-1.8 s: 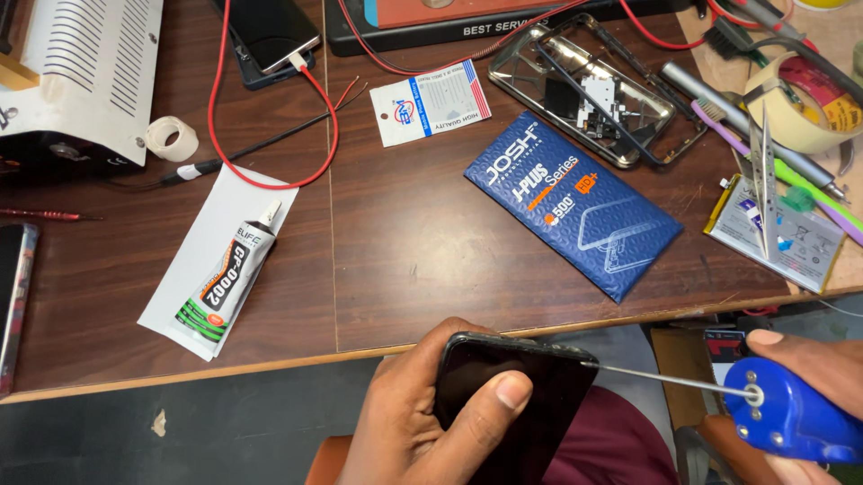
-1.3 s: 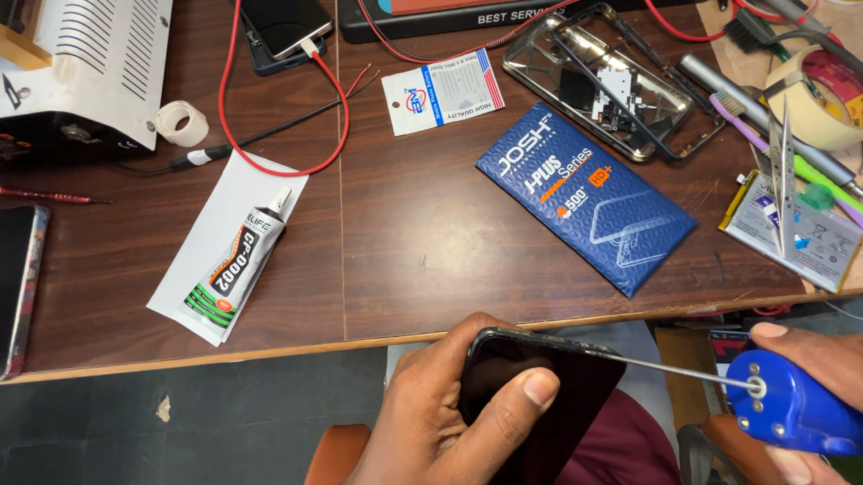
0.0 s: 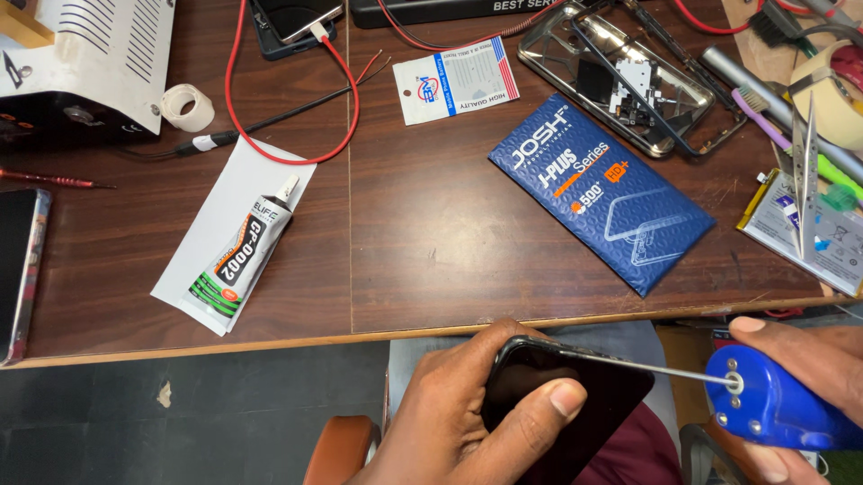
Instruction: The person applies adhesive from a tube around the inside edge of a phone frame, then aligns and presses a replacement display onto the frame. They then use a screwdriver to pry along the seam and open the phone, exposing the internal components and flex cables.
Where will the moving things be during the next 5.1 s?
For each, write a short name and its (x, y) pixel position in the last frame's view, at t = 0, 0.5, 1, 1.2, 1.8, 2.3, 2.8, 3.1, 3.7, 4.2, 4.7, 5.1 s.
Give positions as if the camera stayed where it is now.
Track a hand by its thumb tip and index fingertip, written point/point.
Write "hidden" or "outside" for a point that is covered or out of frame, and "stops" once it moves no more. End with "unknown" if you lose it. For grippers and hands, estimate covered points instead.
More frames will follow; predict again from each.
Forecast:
black smartphone with exposed back: (560, 423) (565, 423) (528, 415) (528, 417) (526, 420) (529, 420) (531, 421) (533, 422) (524, 423) (520, 421) (516, 420) (494, 391)
blue electric screwdriver tool: (783, 403) (762, 399) (746, 398) (732, 397) (728, 394) (710, 392) (702, 389) (703, 387) (728, 393) (753, 390) (764, 397) (669, 310)
left hand: (566, 395)/(565, 346) (570, 391)/(569, 351) (534, 336)/(544, 316) (534, 336)/(545, 320) (534, 338)/(545, 322) (536, 338)/(546, 328) (542, 340)/(550, 318) (541, 343)/(549, 318) (533, 342)/(536, 327) (530, 341)/(532, 319) (524, 339)/(526, 326) (470, 299)/(523, 302)
right hand: (741, 336)/(748, 393) (724, 366)/(744, 347) (714, 397)/(725, 324) (713, 412)/(716, 319) (702, 408)/(702, 314) (670, 410)/(693, 315) (662, 415)/(681, 317) (665, 409)/(689, 313) (687, 409)/(707, 317) (719, 404)/(723, 309) (718, 412)/(738, 315) (635, 321)/(672, 244)

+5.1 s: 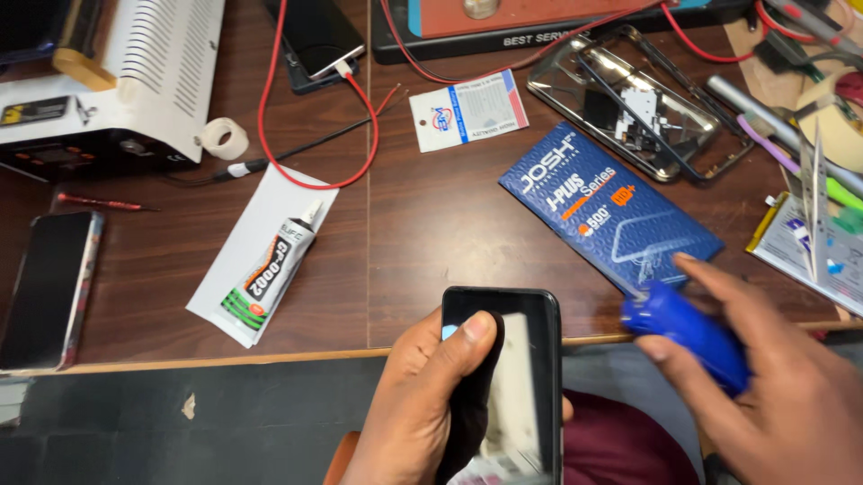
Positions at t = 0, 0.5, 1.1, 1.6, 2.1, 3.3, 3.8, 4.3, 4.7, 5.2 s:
black smartphone with exposed back: (503, 408) (479, 394) (446, 363) (642, 415) (675, 420) (677, 429) (677, 438) (676, 447) (671, 447) (661, 431)
blue electric screwdriver tool: (681, 333) (530, 257) (515, 253) stops
left hand: (479, 318)/(532, 322) (452, 292)/(503, 306) (341, 308)/(389, 279) (513, 419)/(505, 358) (603, 407)/(599, 381) (608, 447)/(600, 400) (627, 453)/(625, 412) (620, 434)/(625, 420) (619, 434)/(624, 420) (631, 472)/(611, 408)
right hand: (647, 343)/(682, 267) (525, 281)/(518, 232) (534, 413)/(502, 344) (697, 400)/(691, 376) (739, 406)/(725, 380) (738, 440)/(732, 401) (727, 439)/(712, 404) (739, 425)/(724, 392) (730, 423)/(712, 395) (682, 451)/(664, 410)

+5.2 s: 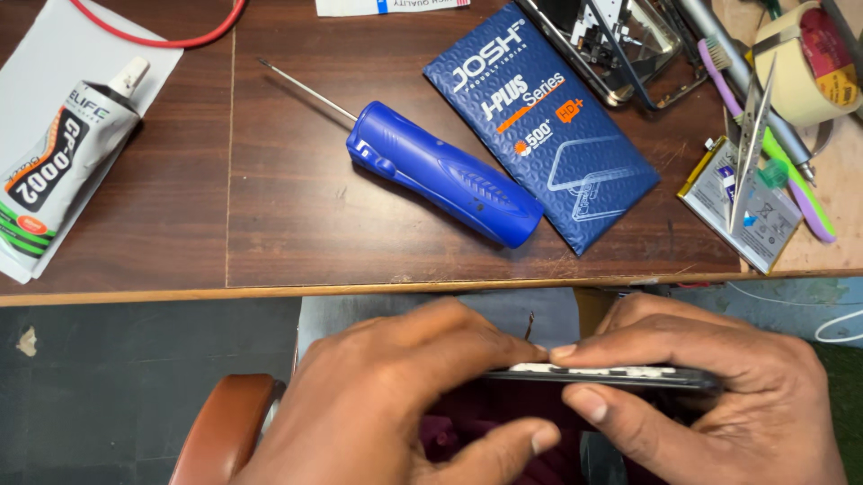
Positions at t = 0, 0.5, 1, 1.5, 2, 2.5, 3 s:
black smartphone with exposed back: (566, 383) (566, 353) (559, 374) (578, 384) (533, 353) (448, 304) (474, 305)
left hand: (534, 432)/(519, 359) (517, 390)/(511, 354) (515, 399)/(514, 378) (519, 412)/(526, 380) (454, 256)/(470, 229) (351, 291)/(474, 161) (350, 236)/(520, 183)
right hand: (581, 400)/(570, 359) (634, 367)/(633, 281) (620, 361)/(620, 319) (627, 409)/(624, 351) (594, 349)/(610, 292) (751, 242)/(700, 189) (523, 339)/(546, 276)

